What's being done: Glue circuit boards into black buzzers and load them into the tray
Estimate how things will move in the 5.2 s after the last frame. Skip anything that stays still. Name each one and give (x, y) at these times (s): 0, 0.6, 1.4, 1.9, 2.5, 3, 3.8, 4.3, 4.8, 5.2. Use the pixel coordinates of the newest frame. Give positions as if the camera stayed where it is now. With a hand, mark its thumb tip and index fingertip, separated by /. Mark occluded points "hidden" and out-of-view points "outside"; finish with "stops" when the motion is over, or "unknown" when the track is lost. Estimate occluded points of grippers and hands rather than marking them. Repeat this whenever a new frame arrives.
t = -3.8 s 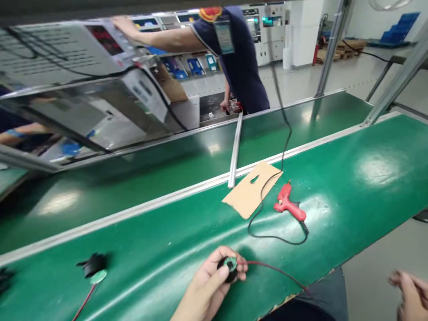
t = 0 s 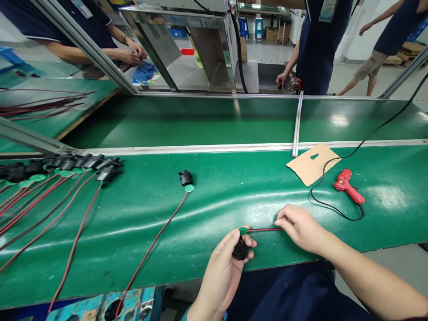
black buzzer with green circuit board and red wire: (241, 248) (236, 237) (234, 234) (247, 242) (256, 240) (231, 218) (260, 210) (265, 222) (267, 223) (272, 224)
red hot glue gun: (347, 185) (347, 185) (347, 185) (345, 185) (380, 182) (335, 169) (363, 202) (308, 226) (302, 227) (302, 227)
left hand: (241, 230)/(248, 229) (232, 223)/(240, 218) (230, 220)/(237, 214) (246, 226)/(253, 222) (261, 223)/(268, 234) (233, 200)/(237, 206) (259, 198)/(263, 204) (265, 208)/(273, 212) (268, 210)/(273, 222) (271, 214)/(278, 227)
right hand: (278, 220)/(278, 221) (266, 236)/(271, 211) (282, 214)/(281, 224) (336, 190)/(345, 179) (376, 186)/(367, 181) (335, 175)/(328, 178) (357, 213)/(349, 206) (313, 237)/(315, 240) (307, 237)/(311, 242) (308, 237)/(312, 243)

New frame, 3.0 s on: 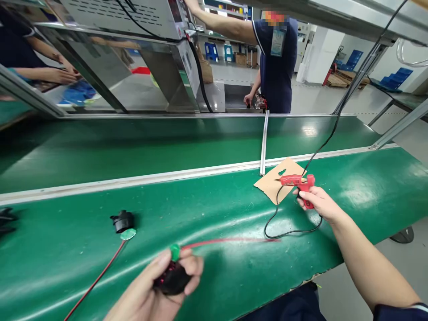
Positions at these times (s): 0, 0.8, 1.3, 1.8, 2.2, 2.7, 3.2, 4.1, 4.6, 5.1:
black buzzer with green circuit board and red wire: (173, 276) (222, 248) (227, 263) (229, 265) (236, 264) stops
red hot glue gun: (301, 185) (326, 216) (272, 256) (265, 260) (266, 259) (266, 259) (267, 258) (267, 262) (262, 274) (262, 272)
left hand: (178, 249)/(185, 256) (219, 234)/(227, 238) (226, 246)/(238, 247) (229, 248)/(237, 261) (233, 252)/(243, 266) (235, 252)/(245, 266) (235, 252)/(244, 268) (233, 252)/(242, 271) (234, 252)/(240, 271) (233, 254)/(237, 274)
right hand: (299, 193)/(295, 195) (321, 231)/(315, 223) (278, 272)/(281, 275) (271, 274)/(275, 279) (274, 273)/(277, 280) (274, 270)/(277, 280) (276, 271)/(279, 280) (279, 272)/(280, 281) (274, 285)/(260, 276) (276, 282)/(259, 270)

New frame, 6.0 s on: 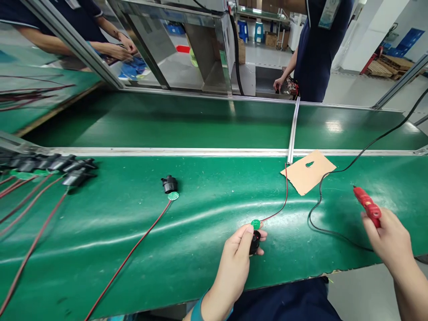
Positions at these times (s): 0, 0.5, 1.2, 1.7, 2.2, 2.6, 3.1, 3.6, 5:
black buzzer with green circuit board and red wire: (255, 240) (260, 257) (247, 269) (248, 267) (248, 267) (249, 267) (245, 268) (246, 266) (239, 259)
left hand: (252, 226)/(263, 230) (259, 246)/(270, 255) (254, 277)/(258, 260) (249, 272)/(256, 254) (248, 265)/(258, 261) (250, 264)/(260, 264) (249, 264)/(255, 262) (250, 263)/(253, 254) (243, 253)/(245, 243)
right hand: (362, 214)/(362, 205) (274, 237)/(274, 252) (262, 257)/(262, 266) (263, 262)/(260, 270) (271, 277)/(259, 276) (267, 279)/(260, 277) (266, 282)/(256, 278) (260, 287)/(248, 273) (279, 269)/(263, 266)

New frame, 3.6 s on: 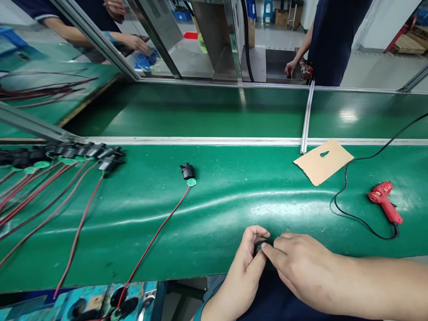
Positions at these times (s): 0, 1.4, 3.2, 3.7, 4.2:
black buzzer with green circuit board and red wire: (261, 248) (255, 242) (224, 261) outside outside
left hand: (265, 246)/(267, 238) (258, 236)/(259, 228) (225, 254)/(231, 240) outside unknown
right hand: (275, 268)/(263, 255) (295, 253)/(278, 249) (293, 251)/(282, 236) outside/(226, 306) unknown

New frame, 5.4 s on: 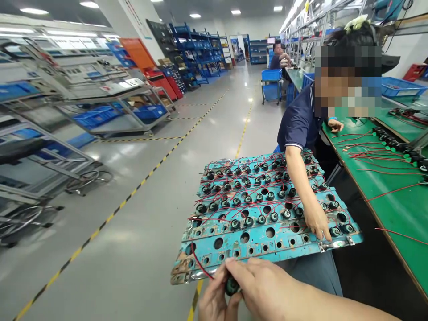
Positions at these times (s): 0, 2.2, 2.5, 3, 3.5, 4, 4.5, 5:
left hand: (227, 283)/(220, 268) (409, 234)/(398, 224) outside outside outside outside outside outside
right hand: (241, 296)/(223, 263) outside outside outside outside unknown

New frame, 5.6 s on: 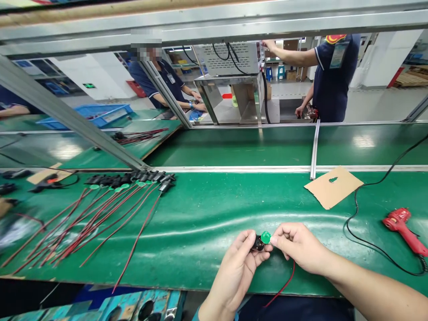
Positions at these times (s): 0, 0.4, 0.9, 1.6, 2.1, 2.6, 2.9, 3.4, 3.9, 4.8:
black buzzer with green circuit board and red wire: (259, 243) (266, 252) (269, 261) (265, 271) (261, 276) (257, 275) (265, 278) (267, 280) (270, 278) (279, 274)
left hand: (258, 232)/(257, 235) (272, 256)/(271, 243) (268, 260)/(274, 256) (270, 283)/(267, 254) (264, 284)/(269, 267) (258, 283)/(264, 271) (263, 270)/(268, 272) (262, 280)/(272, 272) (272, 283)/(274, 269) (275, 263)/(286, 277)
right hand: (269, 240)/(273, 248) (277, 242)/(279, 251) (282, 263)/(279, 264) (278, 273)/(267, 277) (273, 279)/(266, 276) (288, 272)/(283, 280) (272, 265)/(275, 264) (275, 277)/(278, 289) (278, 267)/(278, 278) (281, 262)/(279, 260)

